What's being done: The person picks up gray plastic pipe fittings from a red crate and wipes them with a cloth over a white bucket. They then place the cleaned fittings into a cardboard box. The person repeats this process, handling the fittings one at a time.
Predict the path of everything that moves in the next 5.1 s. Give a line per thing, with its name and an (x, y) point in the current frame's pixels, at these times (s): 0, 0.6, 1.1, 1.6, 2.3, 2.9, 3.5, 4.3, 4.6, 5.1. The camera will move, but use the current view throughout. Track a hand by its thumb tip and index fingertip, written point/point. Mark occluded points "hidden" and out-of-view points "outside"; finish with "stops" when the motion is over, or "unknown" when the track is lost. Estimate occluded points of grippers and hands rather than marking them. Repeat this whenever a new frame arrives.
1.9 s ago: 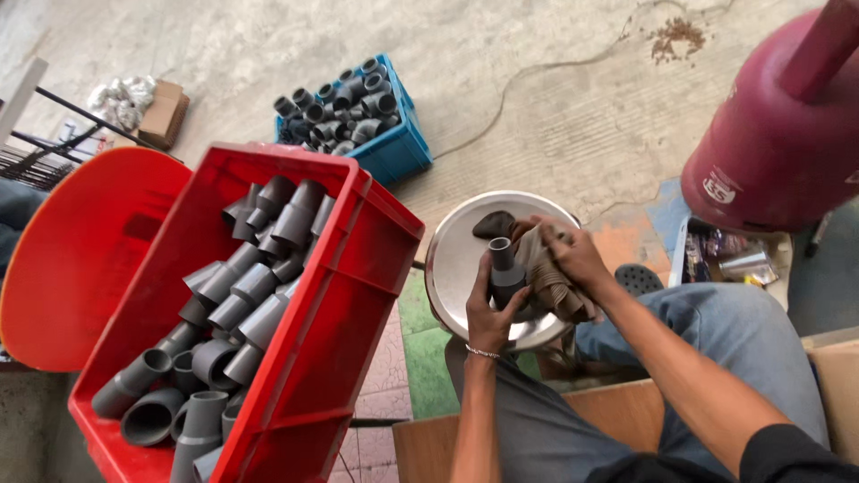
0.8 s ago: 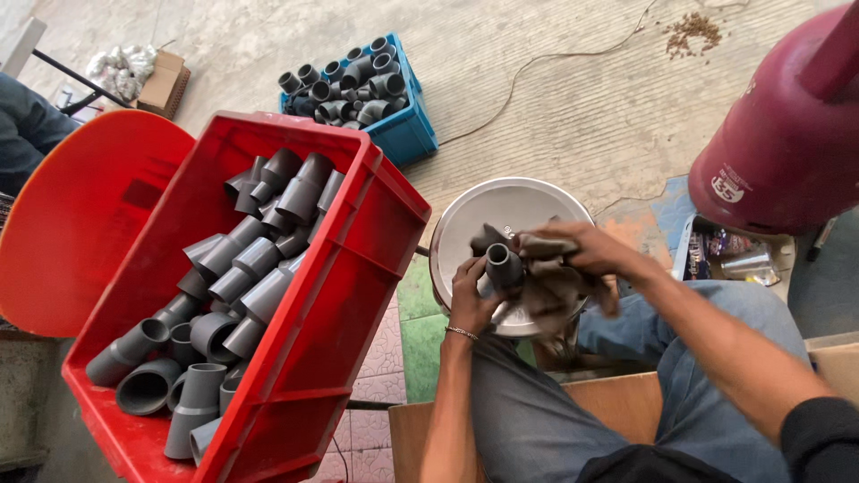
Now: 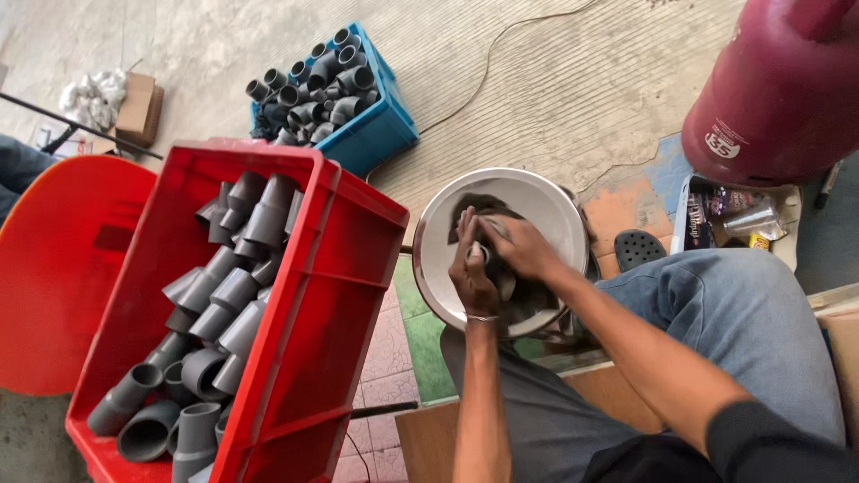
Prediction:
gray plastic pipe reducer fitting: (489, 266) (471, 260) (471, 255) (467, 248) (474, 245) (482, 246) (453, 274) (454, 282) (400, 249) (164, 302)
brown wiping cloth: (510, 255) (513, 274) (517, 257) (514, 235) (526, 247) (530, 247) (506, 213) stops
left hand: (473, 246)/(476, 213) (423, 238)/(463, 249) (429, 227)/(481, 241) (431, 232)/(468, 232) (430, 220)/(471, 226) (438, 222)/(482, 219) (396, 265)/(440, 260) (454, 302)/(442, 285) (399, 277)/(383, 264) (180, 322)/(159, 298)
right hand: (477, 221)/(470, 218) (496, 279)/(480, 251) (500, 282)/(489, 243) (489, 257)/(486, 226) (503, 267)/(493, 235) (503, 247)/(497, 217) (465, 276)/(451, 245) (478, 291)/(442, 264) (436, 253)/(398, 237) (194, 307)/(157, 297)

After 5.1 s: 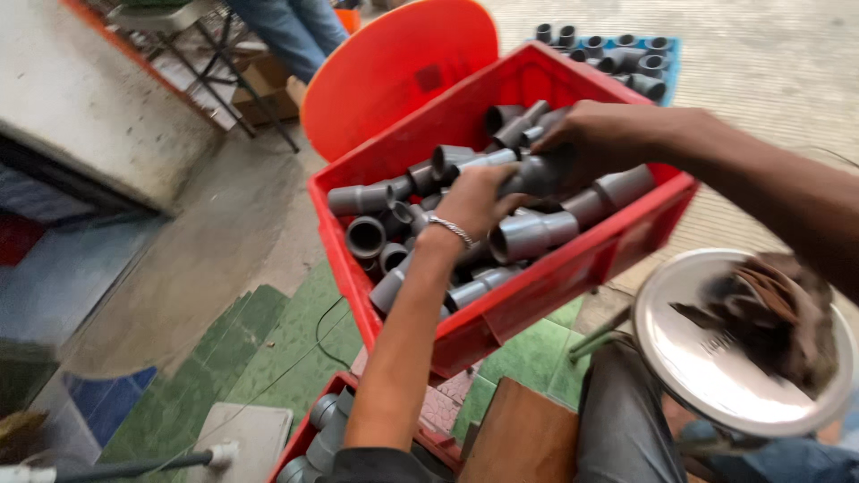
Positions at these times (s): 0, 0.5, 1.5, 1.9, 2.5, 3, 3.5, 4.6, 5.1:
gray plastic pipe reducer fitting: (534, 176) (415, 190) (612, 176) (845, 423) outside hidden hidden hidden hidden
gray plastic pipe reducer fitting: hidden hidden hidden hidden outside outside outside (744, 372) (718, 336)
left hand: (528, 198)/(525, 168) (418, 212)/(406, 200) (613, 181)/(605, 177) outside outside outside outside (701, 373)/(725, 334) (723, 354)/(703, 314)
right hand: (560, 199)/(533, 168) (434, 192)/(412, 186) (614, 193)/(609, 184) outside outside outside outside (725, 373)/(731, 360) (767, 336)/(776, 326)

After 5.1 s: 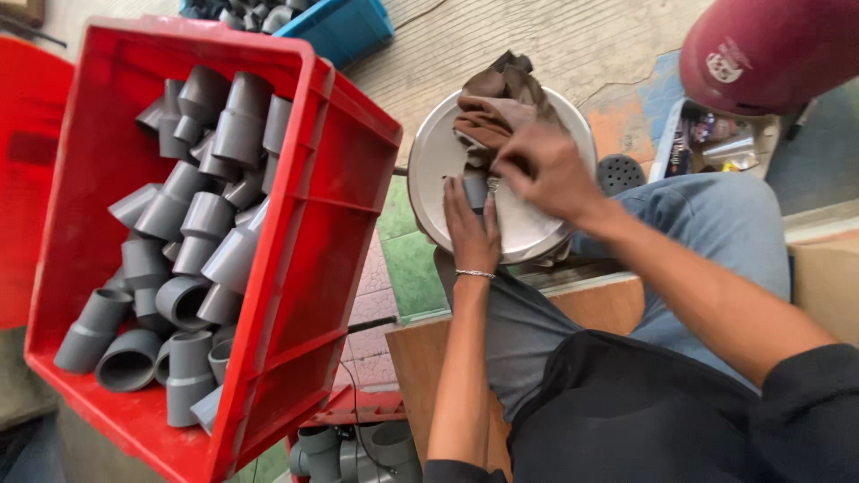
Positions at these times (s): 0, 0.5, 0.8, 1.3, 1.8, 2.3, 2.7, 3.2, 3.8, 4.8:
gray plastic pipe reducer fitting: (474, 190) (468, 194) (468, 192) (473, 181) (468, 180) (468, 177) (471, 177) (478, 180) (471, 173) (471, 170)
brown wiping cloth: (501, 110) (541, 115) (575, 157) (569, 231) (568, 217) (569, 222) (566, 230) (551, 239) (548, 244) (557, 238)
left hand: (491, 199)/(457, 175) (474, 188)/(455, 173) (456, 190)/(452, 173) (460, 182)/(457, 172) (466, 177)/(454, 169) (462, 173)/(454, 171) (465, 172)/(455, 170) (463, 163)/(457, 163) (454, 165)/(450, 161) (455, 154)/(441, 134)
right hand: (496, 169)/(494, 157) (579, 53)/(584, 73) (534, 91)/(547, 70) (490, 208)/(476, 194) (488, 162)/(473, 151) (496, 181)/(483, 161) (490, 171)/(477, 159) (505, 191)/(483, 178) (493, 180)/(477, 168) (494, 198)/(477, 189)

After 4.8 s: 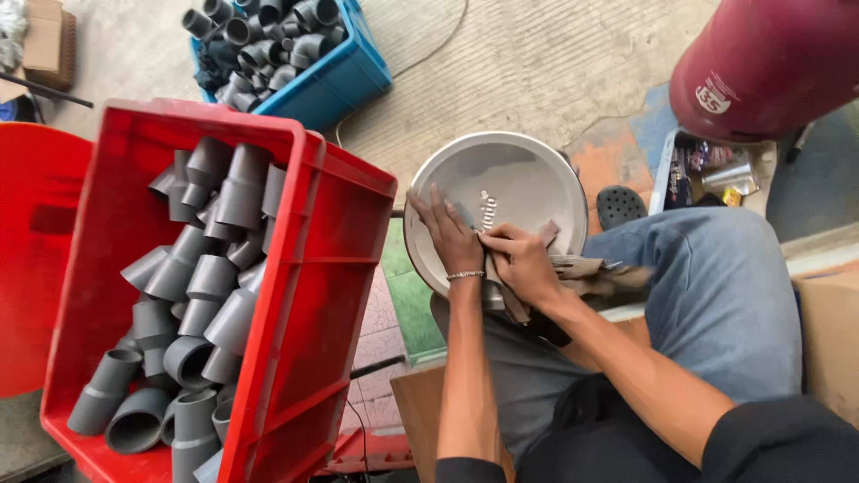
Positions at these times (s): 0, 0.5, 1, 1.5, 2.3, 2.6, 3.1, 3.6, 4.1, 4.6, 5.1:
gray plastic pipe reducer fitting: (464, 220) (469, 227) (463, 223) (476, 210) (488, 217) (489, 217) (483, 218) (487, 216) (490, 218) (484, 214) (479, 210)
brown wiping cloth: (557, 279) (556, 286) (548, 284) (554, 274) (528, 267) (521, 300) (538, 283) (531, 281) (533, 279) (532, 246) (528, 259)
left hand: (448, 204)/(434, 185) (464, 209)/(440, 191) (467, 206)/(456, 198) (468, 209)/(457, 192) (463, 207)/(462, 194) (469, 200)/(466, 186) (465, 201)/(454, 183) (467, 202)/(472, 191) (466, 201)/(469, 187) (462, 203)/(464, 187) (482, 196)/(473, 194)
right hand: (490, 245)/(472, 238) (498, 240)/(479, 234) (494, 240)/(477, 235) (483, 198)/(471, 193) (505, 205)/(494, 198) (505, 259)/(491, 251) (496, 232)/(496, 227) (519, 235)/(505, 236) (515, 244)/(504, 217) (490, 188)/(489, 191) (496, 200)/(493, 189)

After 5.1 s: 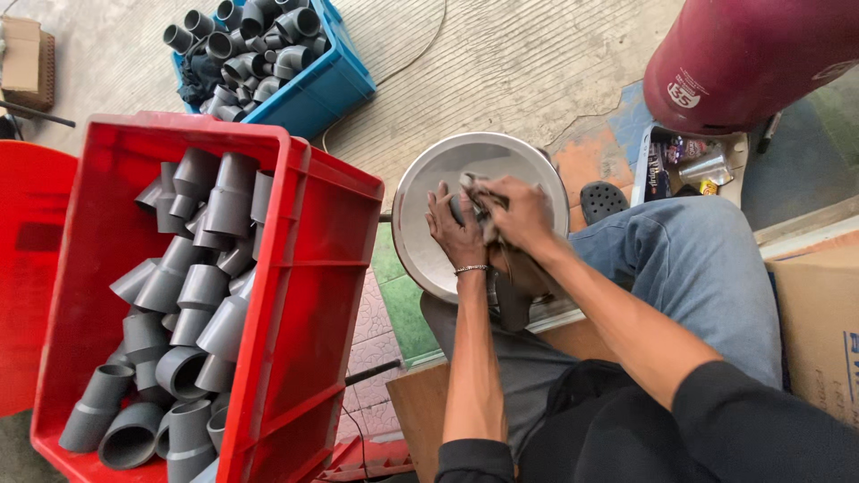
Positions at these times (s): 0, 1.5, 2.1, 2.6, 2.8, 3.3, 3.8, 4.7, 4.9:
gray plastic pipe reducer fitting: (463, 209) (473, 207) (469, 204) (481, 234) (466, 209) (470, 211) (472, 218) (476, 230) (477, 225)
brown wiping cloth: (513, 255) (522, 248) (513, 253) (520, 230) (520, 254) (512, 270) (513, 249) (522, 238) (508, 258)
left hand: (465, 196)/(457, 195) (454, 198)/(442, 181) (469, 199)/(461, 188) (463, 202)/(446, 183) (445, 204)/(445, 183) (452, 192)/(435, 180) (458, 187)/(439, 177) (448, 195)/(436, 175) (456, 193)/(445, 180)
right hand: (479, 199)/(475, 188) (478, 178)/(476, 170) (483, 184)/(483, 178) (474, 178)/(474, 166) (472, 193)/(472, 185) (489, 223)/(487, 218) (468, 191)/(468, 181) (467, 172)/(471, 164) (481, 208)/(487, 201)

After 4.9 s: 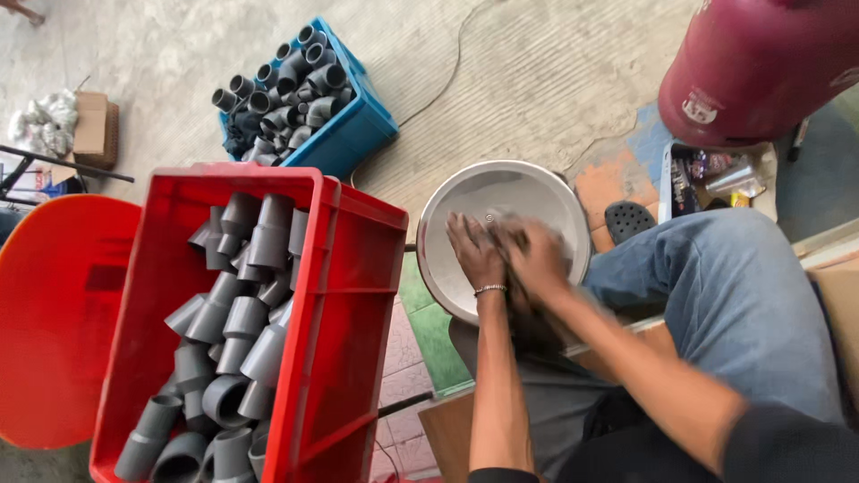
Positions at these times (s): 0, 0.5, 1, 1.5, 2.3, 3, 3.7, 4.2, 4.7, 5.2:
gray plastic pipe reducer fitting: (495, 251) (496, 240) (494, 244) (484, 253) (500, 270) (489, 256) (491, 250) (489, 239) (496, 239) (485, 247)
brown wiping cloth: (526, 282) (539, 294) (536, 305) (525, 291) (544, 264) (556, 259) (555, 264) (554, 270) (560, 270) (564, 263)
left hand: (472, 222)/(462, 211) (468, 224)/(461, 209) (465, 219)/(458, 210) (470, 244)/(454, 230) (488, 293)/(487, 242) (496, 273)/(480, 242) (496, 274)/(478, 238) (494, 261)/(476, 241) (484, 266)/(480, 233) (494, 265)/(474, 236)
right hand: (497, 235)/(502, 228) (518, 268)/(515, 264) (523, 277)/(517, 268) (515, 275)/(502, 269) (521, 240)/(508, 232) (496, 235)/(486, 230) (492, 242)/(500, 214) (519, 238)/(504, 221) (522, 262)/(500, 252) (513, 250)/(495, 234)

